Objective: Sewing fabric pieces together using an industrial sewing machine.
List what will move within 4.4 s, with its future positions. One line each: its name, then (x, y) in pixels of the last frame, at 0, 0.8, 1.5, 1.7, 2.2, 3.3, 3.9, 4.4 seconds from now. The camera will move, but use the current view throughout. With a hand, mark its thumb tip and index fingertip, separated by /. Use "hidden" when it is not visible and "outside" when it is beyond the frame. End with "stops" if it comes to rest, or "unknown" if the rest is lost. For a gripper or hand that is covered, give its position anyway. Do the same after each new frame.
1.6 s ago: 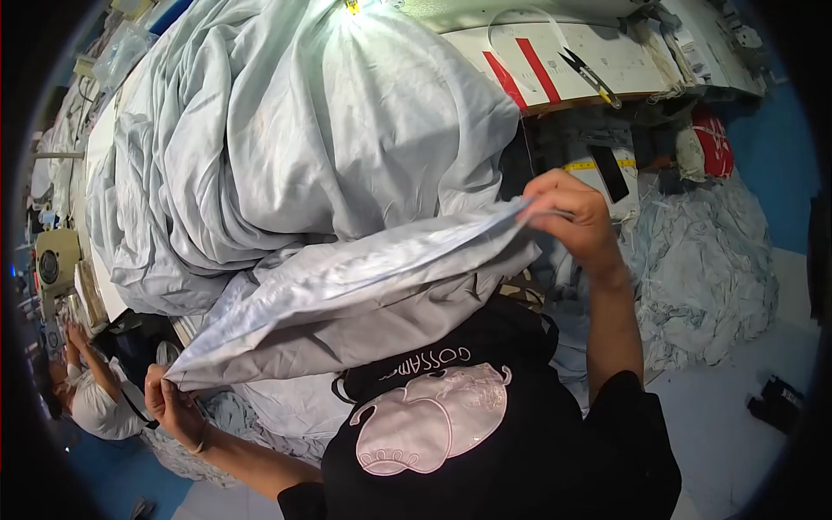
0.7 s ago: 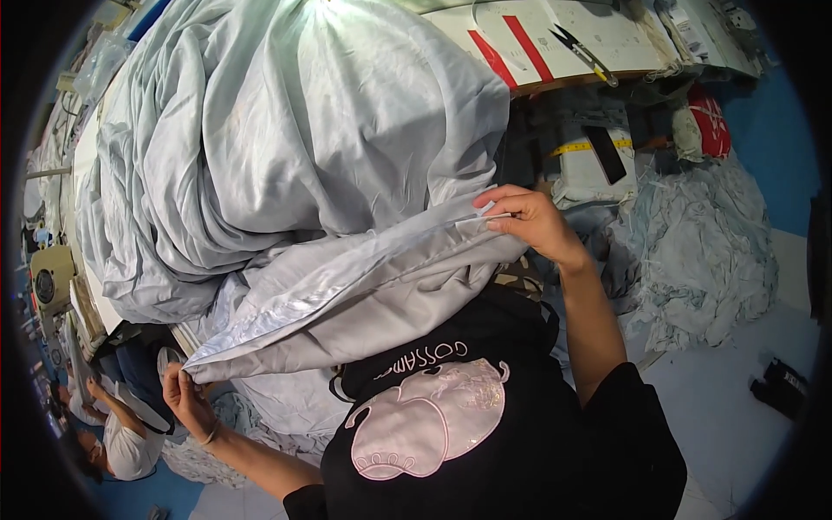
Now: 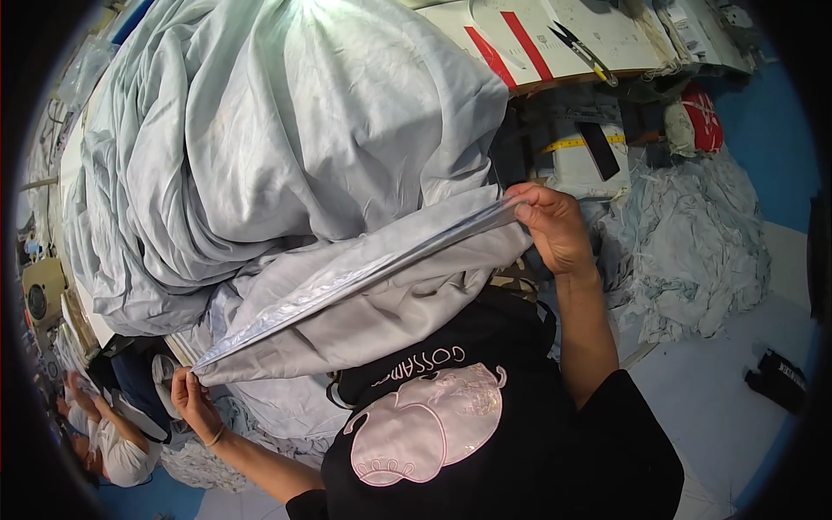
large pale grey-blue fabric with satin trim: (306, 195) (296, 178) (216, 210) (185, 255) (190, 269) (214, 273) (230, 202) (232, 153)
left hand: (188, 372)/(194, 375) (183, 341)/(188, 342) (412, 247)/(414, 205) (388, 279)/(383, 255) outside (230, 476)/(224, 473) (240, 288)/(243, 282) (210, 255)/(208, 254)
right hand: (515, 213)/(513, 207) (508, 184)/(525, 174) (435, 211)/(456, 188) (424, 220)/(436, 198) outside (414, 273)/(404, 283) (420, 284)/(422, 287) (447, 281)/(448, 278)

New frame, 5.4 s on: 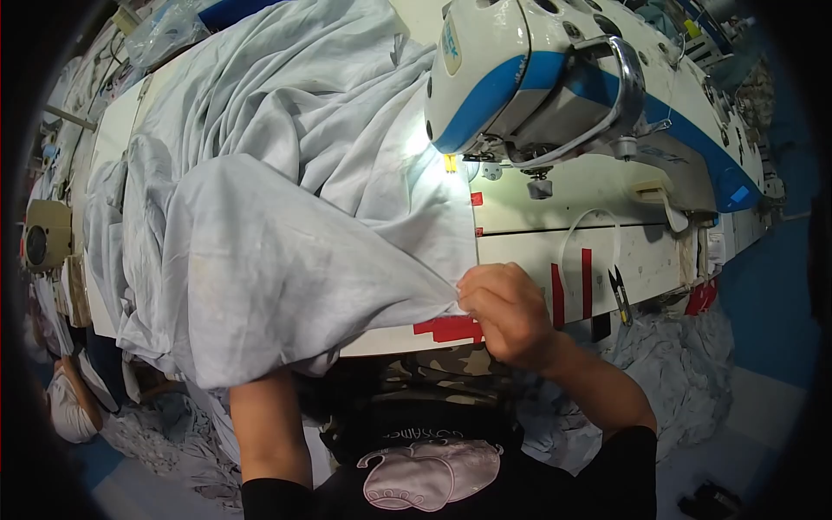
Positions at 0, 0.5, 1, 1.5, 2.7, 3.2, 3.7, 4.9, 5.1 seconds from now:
large pale grey-blue fabric with satin trim: (279, 214) (277, 174) (271, 147) (226, 207) (290, 226) (303, 200) (292, 194) (310, 387) (307, 367)
black and yellow thread snips: (620, 295) (620, 295) (618, 267) hidden hidden hidden hidden hidden hidden
left hand: (249, 193)/(242, 188) (262, 133)/(256, 127) (267, 106)/(261, 100) (72, 339)/(74, 311) (263, 328)/(265, 317) (256, 245)/(259, 234) (266, 163)/(269, 160) (438, 428)/(438, 440) (441, 425)/(442, 431)
right hand: (479, 307)/(469, 306) (464, 234)/(462, 234) (616, 273)/(623, 259) (622, 279)/(621, 258) (470, 390)/(467, 392) (478, 354)/(466, 351) (475, 277)/(465, 271) (476, 438)/(470, 443) (467, 424)/(463, 428)

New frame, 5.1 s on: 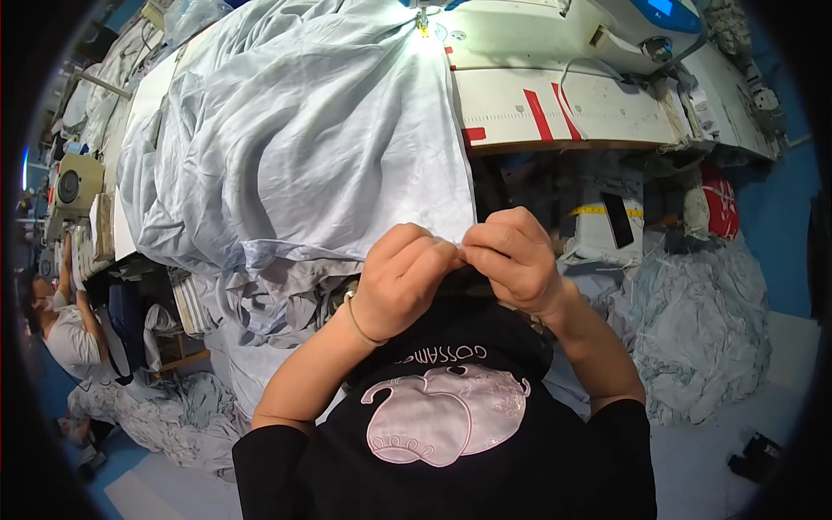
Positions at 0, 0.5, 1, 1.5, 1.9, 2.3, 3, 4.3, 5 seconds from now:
large pale grey-blue fabric with satin trim: (306, 162) (297, 118) (304, 84) (299, 100) (300, 119) (317, 78) (326, 70) (321, 68) outside
left hand: (447, 258)/(445, 250) (212, 129)/(204, 130) (240, 80)/(239, 60) (509, 205)/(505, 174) (605, 391)/(615, 358) (218, 199)/(201, 185) (222, 169)/(221, 161) (200, 129)/(186, 121) (292, 10)/(293, 2)
right hand: (476, 253)/(468, 246) (486, 263)/(480, 259) (465, 278)/(456, 270) (471, 266)/(465, 260) (467, 261)/(465, 256) (482, 281)/(481, 276) (484, 251)/(483, 246) (492, 213)/(480, 192) (483, 216)/(474, 203)

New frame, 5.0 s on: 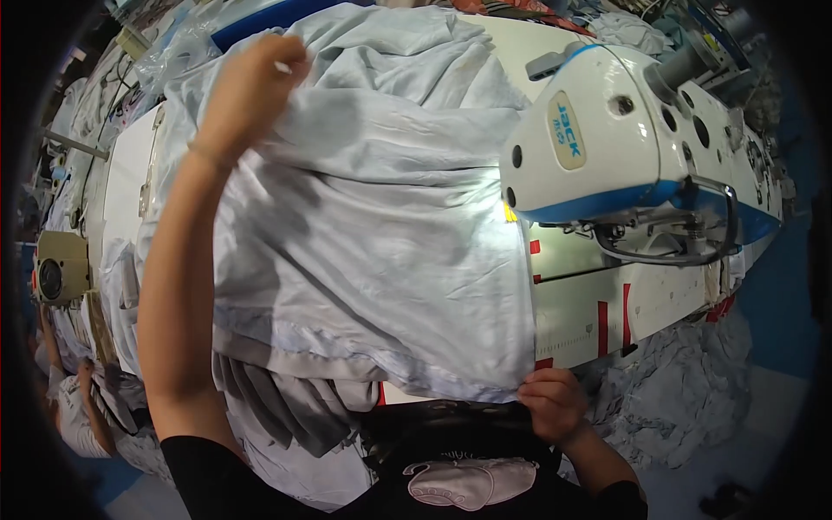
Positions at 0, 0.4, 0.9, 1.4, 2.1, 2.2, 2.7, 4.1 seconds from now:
large pale grey-blue fabric with satin trim: (358, 227) (346, 245) (335, 290) stops
left hand: (307, 96)/(308, 78) (421, 190)/(430, 164) (467, 318)/(490, 291) (456, 321)/(481, 293) (477, 352)/(500, 328) (480, 353)/(504, 330) (478, 358)/(502, 336) (516, 380)/(498, 356)
right hand: (525, 402)/(521, 399) (524, 397)/(520, 391) (533, 414)/(519, 396) (712, 304)/(714, 301) (707, 270)/(705, 271) (707, 270)/(706, 271) (708, 272)/(707, 269) (553, 357)/(554, 325)

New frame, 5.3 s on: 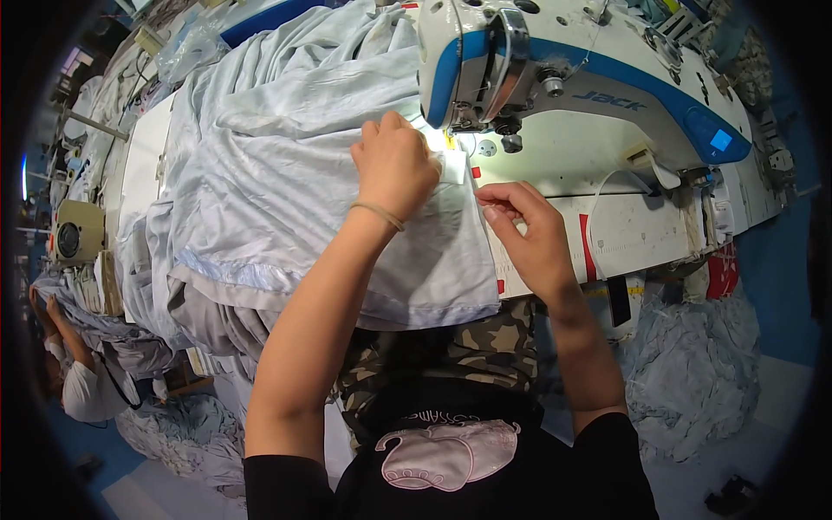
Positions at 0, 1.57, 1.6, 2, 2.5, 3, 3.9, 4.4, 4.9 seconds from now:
large pale grey-blue fabric with satin trim: (299, 188) (317, 166) (318, 167) (319, 173) (308, 190) (325, 223) (324, 209) stops
left hand: (426, 162)/(416, 159) (436, 198)/(449, 172) (436, 198)/(448, 172) (428, 193)/(443, 167) (421, 181)/(446, 150) (468, 324)/(477, 274) (460, 282)/(453, 274) (469, 289)/(462, 279) (455, 279)/(448, 269)
right hand: (490, 209)/(479, 194) (493, 192)/(460, 170) (493, 193)/(459, 169) (496, 181)/(464, 164) (502, 273)/(494, 252) (502, 304)/(496, 288) (504, 319)/(511, 307) (496, 285)/(494, 279) (492, 273)/(491, 244)

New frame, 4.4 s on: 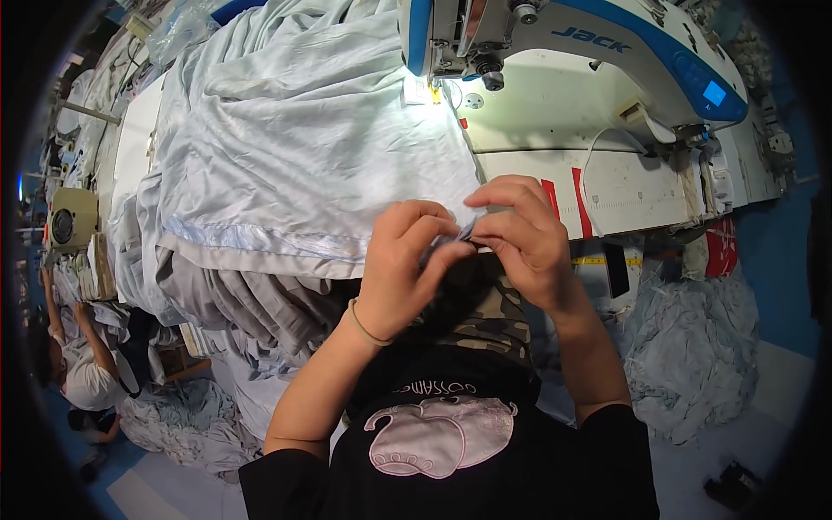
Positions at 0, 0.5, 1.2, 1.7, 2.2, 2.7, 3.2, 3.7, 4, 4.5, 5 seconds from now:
large pale grey-blue fabric with satin trim: (299, 156) (297, 153) (297, 146) (299, 158) (298, 155) (304, 134) (295, 128) (304, 128) (305, 100) (294, 110) (298, 114)
small white care label: (417, 91) (417, 91) (417, 91) (417, 91) (419, 89) (415, 79) (412, 71) (410, 64) (405, 47) (398, 64) (397, 62)
left hand: (456, 242)/(449, 230) (442, 232)/(433, 219) (441, 236)/(445, 212) (445, 267)/(450, 250) (395, 245)/(383, 188) (407, 237)/(387, 160) (406, 179)/(380, 105) (269, 101)/(264, 85) (285, 32)/(281, 27) (314, 161)/(310, 119) (431, 209)/(441, 160)
right hand: (485, 237)/(482, 228) (479, 222)/(476, 189) (474, 223)/(469, 191) (481, 261)/(480, 255) (487, 273)/(484, 269) (495, 261)/(484, 251) (475, 201)/(474, 200) (476, 175)/(470, 168) (472, 170)/(469, 166) (465, 171)/(466, 170) (471, 179)/(472, 173)

